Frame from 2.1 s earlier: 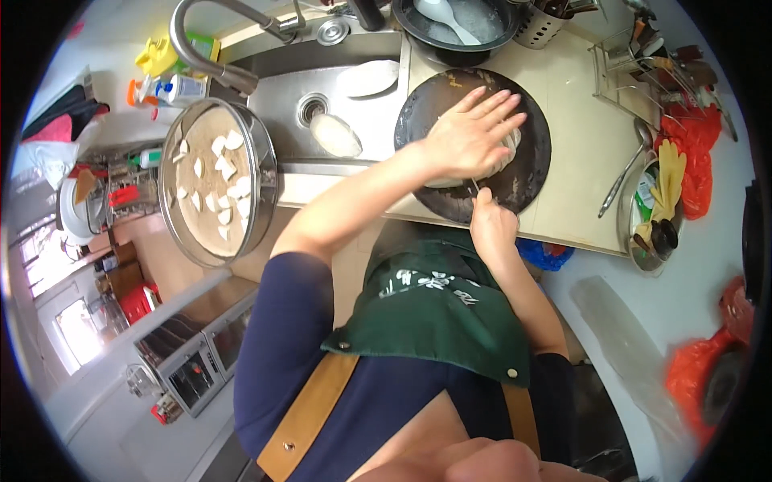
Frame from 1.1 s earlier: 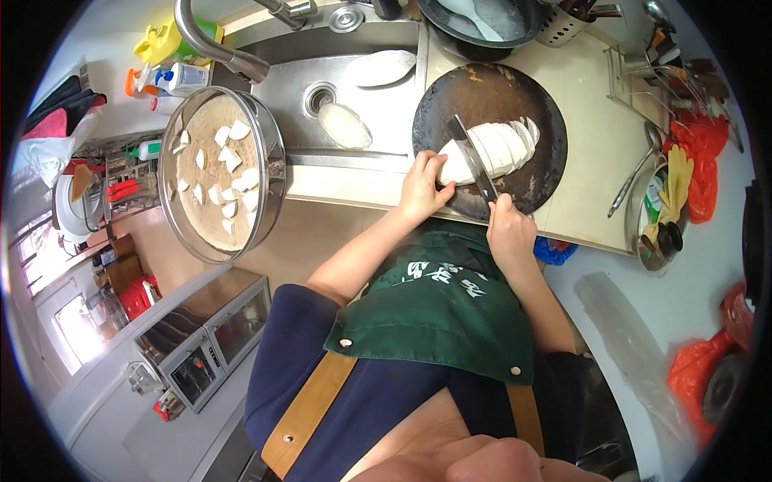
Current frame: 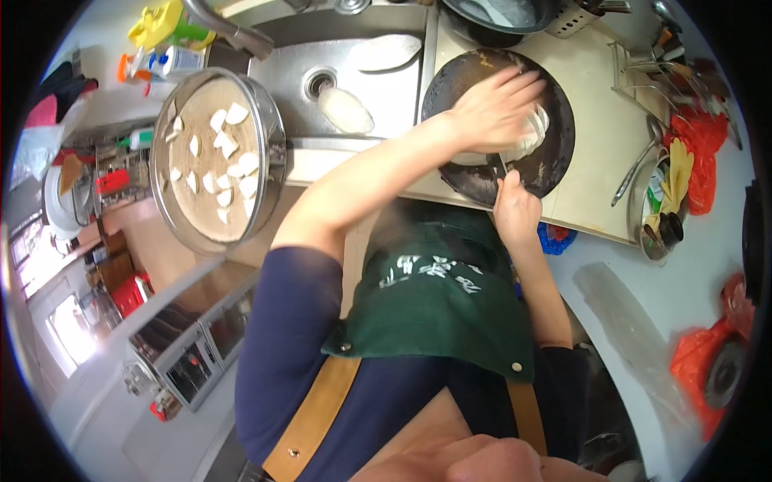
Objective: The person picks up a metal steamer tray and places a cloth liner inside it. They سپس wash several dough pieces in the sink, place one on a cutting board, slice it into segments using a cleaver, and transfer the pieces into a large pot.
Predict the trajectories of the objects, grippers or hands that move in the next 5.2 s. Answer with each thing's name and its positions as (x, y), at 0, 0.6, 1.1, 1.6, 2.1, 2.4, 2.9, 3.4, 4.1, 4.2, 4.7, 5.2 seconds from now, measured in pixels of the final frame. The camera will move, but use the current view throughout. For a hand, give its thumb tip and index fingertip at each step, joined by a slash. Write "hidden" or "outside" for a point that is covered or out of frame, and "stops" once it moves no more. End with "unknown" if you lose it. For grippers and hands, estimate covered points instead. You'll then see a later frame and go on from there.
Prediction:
steel cleaver with wooden handle: (496, 164) (485, 127) (465, 131) (461, 132) (455, 122) (456, 133) (508, 110) (504, 145) (507, 124) (508, 122) (519, 124) (498, 127)
left hand: (518, 128)/(524, 105) (438, 162)/(429, 144) (446, 166)/(444, 146) (448, 166)/(443, 155) (447, 163)/(442, 154) (446, 164)/(443, 156) (446, 162)/(443, 153) (454, 145)/(450, 117) (461, 138)/(464, 131) (463, 135)/(466, 128) (422, 175)/(413, 170) (412, 215)/(405, 211)
right hand: (499, 184)/(505, 187) (501, 178)/(511, 186) (484, 177)/(492, 181) (477, 179)/(486, 184) (479, 174)/(489, 181) (472, 180)/(479, 184) (521, 169)/(530, 174) (553, 144)/(556, 143) (544, 121)/(554, 115) (544, 121)/(555, 115) (560, 123)/(570, 119) (539, 121)/(548, 117)

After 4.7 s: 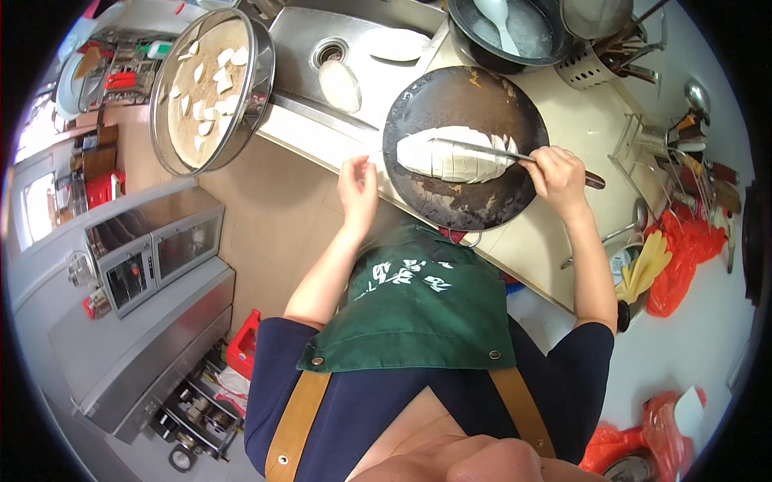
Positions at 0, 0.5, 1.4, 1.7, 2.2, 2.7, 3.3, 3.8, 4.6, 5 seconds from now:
steel cleaver with wooden handle: (480, 148) (460, 144) (483, 140) (474, 146) (510, 158) (458, 147) (439, 152) (469, 170) (434, 165) (414, 150)
left hand: (372, 165)/(365, 158) (353, 199)/(350, 194) (489, 142)/(486, 99) (479, 144)/(472, 111) (507, 144)/(506, 103) (402, 97)/(403, 76) (402, 168)/(394, 148) (420, 168)/(402, 140) (407, 167)/(397, 136) (391, 170)/(384, 143)
right hand: (525, 161)/(537, 161) (507, 154)/(516, 152) (501, 152)/(511, 150) (501, 155)/(512, 152) (516, 162)/(527, 163) (502, 161)/(512, 161) (489, 180)/(502, 185) (496, 212)/(501, 215) (451, 214)/(455, 215) (437, 197)/(437, 199)

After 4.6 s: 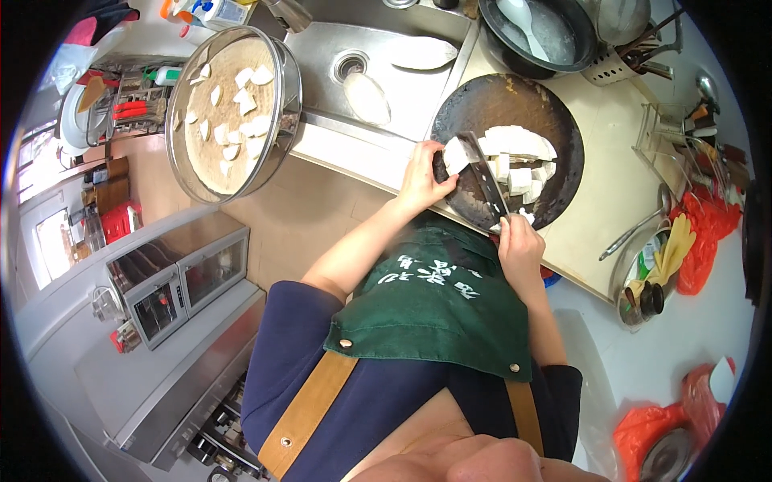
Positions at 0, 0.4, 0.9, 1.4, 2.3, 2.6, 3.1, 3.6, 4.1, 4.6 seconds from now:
steel cleaver with wooden handle: (484, 175) (460, 161) (523, 161) (535, 240) (487, 219) (488, 220) (494, 224) (358, 130) (246, 84) (244, 66)
white dough piece, sliced into chunks: (507, 163) (507, 163) (507, 163) (507, 163) (513, 161) (510, 162) (505, 175) (320, 78) (235, 115) (235, 115)
left hand: (453, 177)/(441, 147) (437, 182)/(428, 155) (468, 186)/(456, 134) (481, 187)/(479, 142) (503, 192)/(493, 163) (501, 195)/(490, 167) (500, 200)/(490, 169) (332, 96)/(295, 85) (221, 107)/(219, 111) (246, 136)/(242, 121)
right hand: (504, 221)/(508, 222) (487, 206)/(488, 207) (525, 215)/(526, 215) (528, 262)/(521, 262) (489, 227)/(482, 230) (489, 230)/(484, 232) (488, 238)/(484, 236) (363, 142)/(367, 146) (261, 102)/(266, 99) (257, 98)/(263, 91)

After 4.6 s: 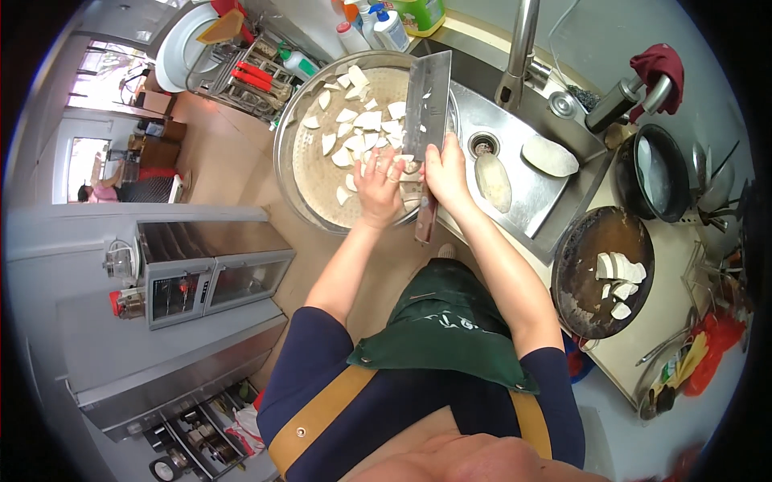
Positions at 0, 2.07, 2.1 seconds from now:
steel cleaver with wooden handle: (427, 106) (618, 291) (616, 292)
left hand: (399, 178)/(405, 161) (610, 297)/(620, 261) (611, 299)/(621, 264)
right hand: (430, 147)/(434, 141) (619, 316)/(613, 324) (618, 316)/(612, 325)

